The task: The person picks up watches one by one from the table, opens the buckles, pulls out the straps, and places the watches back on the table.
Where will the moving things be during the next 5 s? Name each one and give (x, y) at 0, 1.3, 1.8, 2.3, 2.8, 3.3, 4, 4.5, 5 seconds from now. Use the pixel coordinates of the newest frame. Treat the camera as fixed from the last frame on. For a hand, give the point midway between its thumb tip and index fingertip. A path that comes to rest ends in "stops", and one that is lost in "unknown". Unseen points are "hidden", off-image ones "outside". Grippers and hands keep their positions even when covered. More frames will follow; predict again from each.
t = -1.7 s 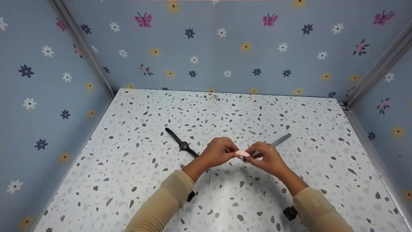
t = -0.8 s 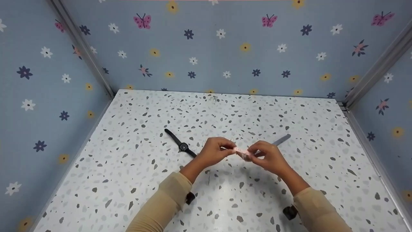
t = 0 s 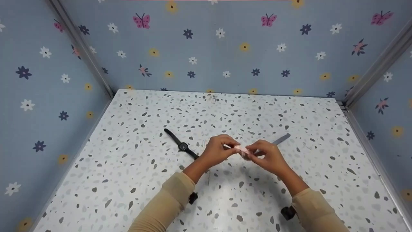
left hand: (235, 144) (232, 141) (229, 139) (227, 138) (227, 138) (227, 137) (228, 139) (231, 140) (231, 141)

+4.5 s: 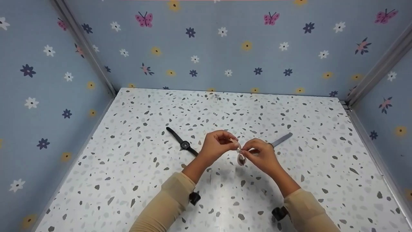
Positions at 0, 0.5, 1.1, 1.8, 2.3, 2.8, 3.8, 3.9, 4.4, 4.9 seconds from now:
left hand: (233, 139) (233, 139) (232, 138) (231, 137) (231, 135) (229, 132) (227, 131) (227, 131) (229, 137) (233, 144)

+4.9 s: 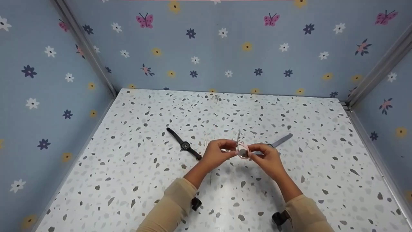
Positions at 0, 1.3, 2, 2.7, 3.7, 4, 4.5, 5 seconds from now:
left hand: (234, 145) (235, 147) (235, 148) (235, 147) (233, 146) (232, 146) (229, 144) (220, 138)
right hand: (242, 148) (242, 148) (243, 148) (244, 147) (246, 146) (247, 146) (248, 144) (252, 141)

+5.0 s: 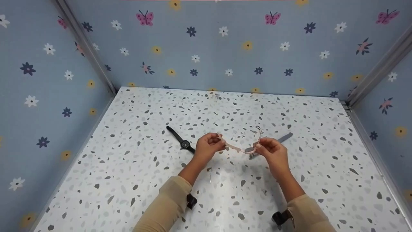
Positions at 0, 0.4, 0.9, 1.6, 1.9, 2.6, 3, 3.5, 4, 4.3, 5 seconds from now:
pink wristwatch: (248, 151) (249, 149) (247, 151) (244, 152) (244, 150) (243, 152) (241, 152) (238, 149) (236, 143) (235, 139) (233, 137)
left hand: (220, 137) (218, 134) (238, 146) (239, 148) (238, 146) (237, 148) (236, 148) (232, 148) (223, 151) (217, 151) (205, 140)
right hand: (252, 140) (253, 138) (251, 139) (248, 140) (247, 140) (245, 139) (245, 135) (243, 131) (243, 127) (242, 126) (239, 125)

